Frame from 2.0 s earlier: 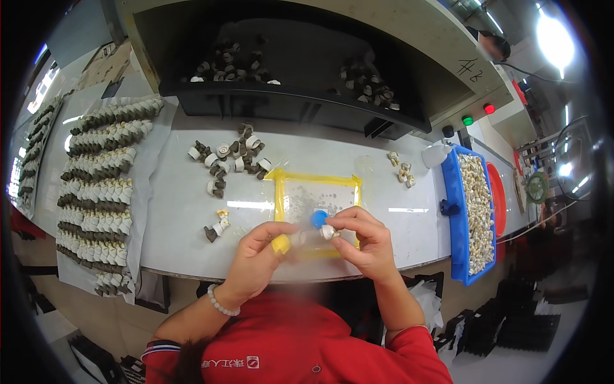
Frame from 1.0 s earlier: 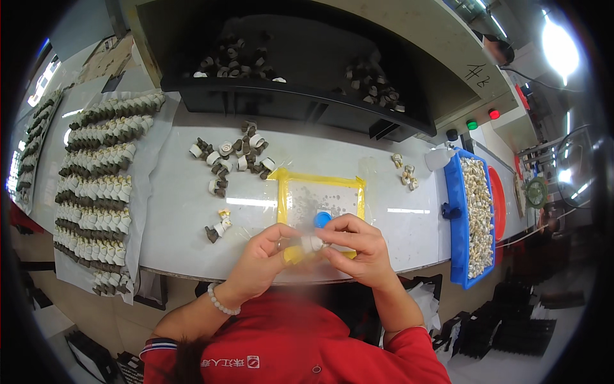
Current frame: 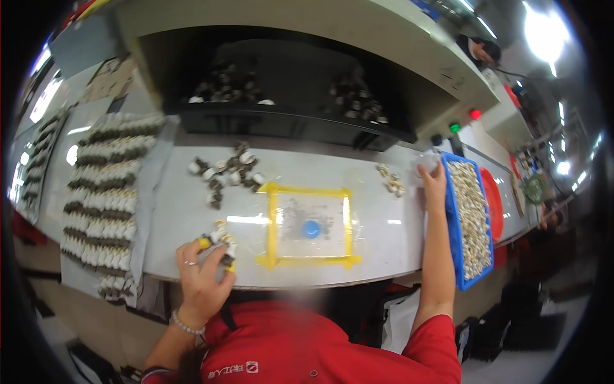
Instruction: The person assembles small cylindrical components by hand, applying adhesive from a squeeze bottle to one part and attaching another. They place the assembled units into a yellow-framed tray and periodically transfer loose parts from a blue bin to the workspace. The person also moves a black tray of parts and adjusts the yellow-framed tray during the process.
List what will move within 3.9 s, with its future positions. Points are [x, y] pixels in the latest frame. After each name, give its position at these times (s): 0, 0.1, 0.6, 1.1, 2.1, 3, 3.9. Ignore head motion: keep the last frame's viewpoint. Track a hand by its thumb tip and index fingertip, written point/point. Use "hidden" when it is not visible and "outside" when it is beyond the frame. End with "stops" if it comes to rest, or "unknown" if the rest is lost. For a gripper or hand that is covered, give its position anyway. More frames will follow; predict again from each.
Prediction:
translucent glue squeeze bottle: [429, 163] [426, 164] [369, 223] [343, 233] [342, 232] [350, 233] [421, 171]
left hand: [225, 269]/[219, 249] [228, 271]/[217, 250] [233, 260]/[221, 241] [234, 264]/[218, 239] [236, 265]/[220, 239] [233, 266]/[215, 241] [226, 257]/[213, 239]
right hand: [419, 167]/[432, 160] [417, 162]/[424, 159] [366, 236]/[370, 218] [348, 249]/[366, 234] [347, 248]/[368, 236] [347, 246]/[350, 235] [416, 174]/[424, 167]

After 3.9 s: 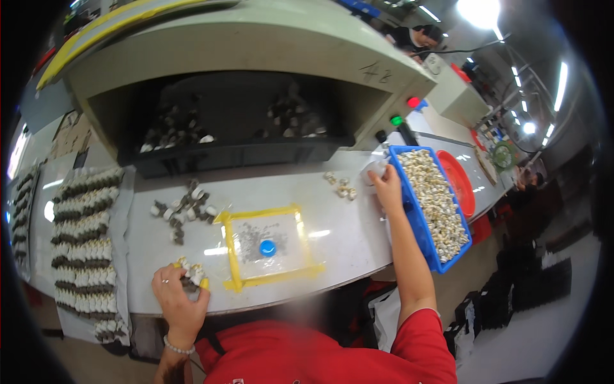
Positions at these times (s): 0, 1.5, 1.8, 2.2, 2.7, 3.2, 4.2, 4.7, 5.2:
brown and white figurine lower half: [191, 282] [167, 281] stops
white and gold figurine upper half: [197, 272] [171, 269] stops
brown and white figurine lower half: [177, 235] [177, 235] [177, 237] [213, 264] [223, 267] [242, 274] [251, 272] stops
white and gold figurine upper half: hidden [321, 253] [318, 248] [309, 249] [308, 249] [306, 254] [277, 249] [278, 252] [268, 273]
left hand: [200, 288]/[184, 273] [176, 284]/[163, 266] [187, 254]/[178, 233] [211, 275]/[212, 256] [226, 279]/[225, 260] [248, 286]/[242, 264] [252, 286]/[246, 269] stops
right hand: [371, 174]/[378, 166] [314, 259]/[316, 247] [315, 257]/[317, 242] [311, 257]/[305, 246] [312, 260]/[308, 245] [312, 259]/[306, 249] [286, 253]/[276, 245] [286, 257]/[274, 243] [279, 278]/[264, 265]

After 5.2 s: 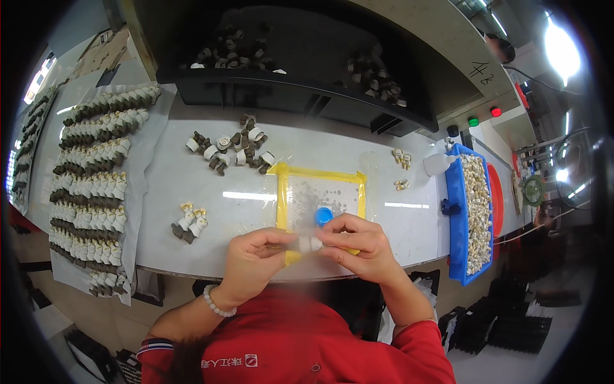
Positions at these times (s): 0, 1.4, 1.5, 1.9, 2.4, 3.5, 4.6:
assembled white and brown figurine: [184, 220] [184, 220] [184, 220] [184, 220] [185, 213] [75, 280] hidden
brown and white figurine lower half: [192, 232] [192, 232] [192, 232] [192, 232] [193, 230] [80, 283] hidden
white and gold figurine upper half: [201, 219] [201, 219] [201, 219] [201, 219] [199, 217] [80, 273] hidden
brown and white figurine lower half: [299, 244] [217, 240] [212, 235] [215, 242] [205, 235] [89, 278] hidden
white and gold figurine upper half: [316, 244] [221, 228] [220, 225] [221, 228] [212, 224] [88, 270] hidden
left hand: [292, 254]/[296, 238] [210, 258]/[214, 248] [205, 256]/[206, 244] [214, 251]/[206, 237] [211, 243]/[190, 221] [87, 280]/[74, 274] [88, 265]/[83, 265]
right hand: [327, 251]/[316, 234] [401, 185]/[404, 178] [396, 187]/[399, 178] [398, 200]/[402, 187] stops

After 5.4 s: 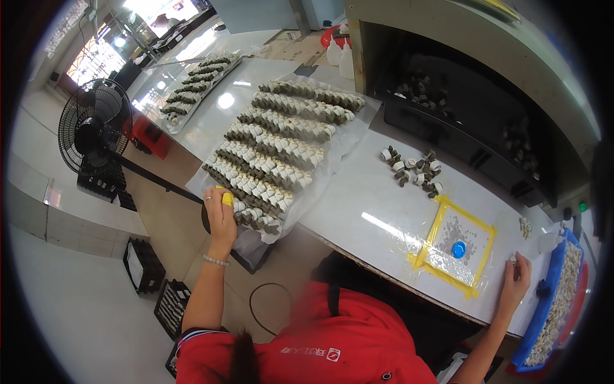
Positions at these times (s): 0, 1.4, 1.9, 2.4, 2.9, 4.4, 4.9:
white and gold figurine upper half: [513, 260] [510, 258] [510, 262] [467, 260] [459, 251] [397, 217] [398, 208]
brown and white figurine lower half: hidden hidden [393, 189] [411, 229] [407, 231] [390, 224] [391, 216]
white and gold figurine upper half: hidden hidden hidden [527, 229] [527, 229] [527, 229] [515, 245]
left hand: [229, 198]/[229, 194] [388, 195]/[392, 169] [392, 212]/[402, 201] [393, 242]/[410, 221] [394, 241]/[406, 226] [373, 233]/[384, 220] [387, 199]/[394, 180]
right hand: [511, 265]/[516, 256] [508, 265]/[513, 256] [508, 270]/[513, 258] [466, 267]/[470, 255] [463, 260]/[463, 249] [513, 248]/[519, 237] [511, 249]/[515, 240]

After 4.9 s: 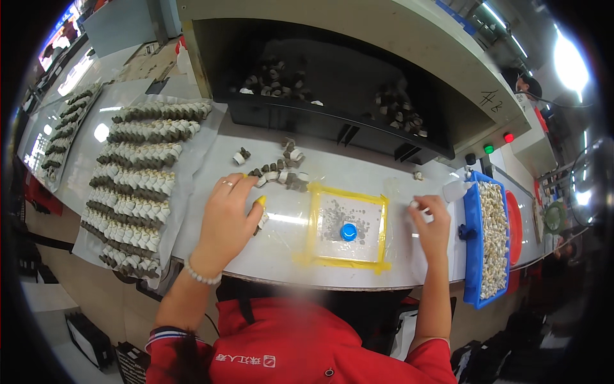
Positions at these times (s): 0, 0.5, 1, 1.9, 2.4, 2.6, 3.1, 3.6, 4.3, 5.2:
white and gold figurine upper half: [416, 206] [375, 238] [357, 232] [355, 240] [335, 251] [335, 251] [235, 198] [256, 209] stops
brown and white figurine lower half: [254, 178] [252, 180] [299, 240] [318, 247] [323, 256] [324, 256] [227, 210] [245, 221] stops
white and gold figurine upper half: [418, 176] [418, 176] [418, 176] [418, 176] [418, 176] [418, 176] [421, 176] [400, 207] [377, 235] [356, 232]
brown and white figurine lower half: [241, 156] [241, 156] [241, 156] [241, 156] [241, 156] [241, 156] [241, 156] [241, 156] [297, 213] [320, 243]
left hand: [254, 204]/[255, 183] [247, 186]/[249, 169] [288, 229]/[304, 229] [314, 249]/[323, 254] [320, 253]/[327, 262] [323, 255]/[327, 264] [224, 221]/[221, 205] [239, 198]/[234, 170] [301, 224]/[306, 203] [312, 256]/[312, 233]
right hand: [414, 210]/[415, 200] [375, 248]/[374, 235] [358, 240]/[355, 226] [351, 249]/[353, 231] [339, 261]/[334, 245] [340, 263]/[334, 246] [423, 185]/[427, 172] [403, 215]/[404, 199] [385, 239]/[383, 229] [358, 240]/[354, 229]

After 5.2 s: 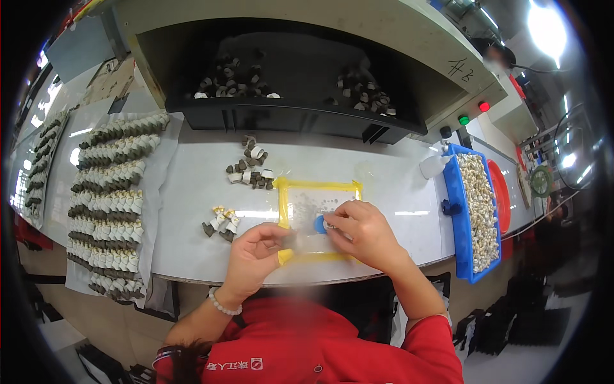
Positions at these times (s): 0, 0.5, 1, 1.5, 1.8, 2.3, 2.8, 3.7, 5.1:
white and gold figurine upper half: [329, 224] [331, 223] [311, 240] [306, 251] [193, 211] [205, 217] [212, 218] [222, 212] [222, 209]
brown and white figurine lower half: [294, 240] [298, 242] [298, 243] [296, 253] [190, 222] [203, 228] [216, 225] [212, 223] [217, 224]
left hand: [288, 253]/[284, 231] [293, 255]/[293, 236] [292, 253]/[294, 238] [281, 259]/[280, 241] [193, 234]/[188, 218] [215, 246]/[208, 219] [219, 237]/[214, 217] [209, 235]/[212, 216] [226, 235]/[222, 220]
right hand: [334, 231]/[328, 220] [335, 232]/[331, 218] [319, 248]/[313, 233] [326, 251]/[319, 234] [377, 230]/[375, 217] [381, 230]/[380, 220] stops

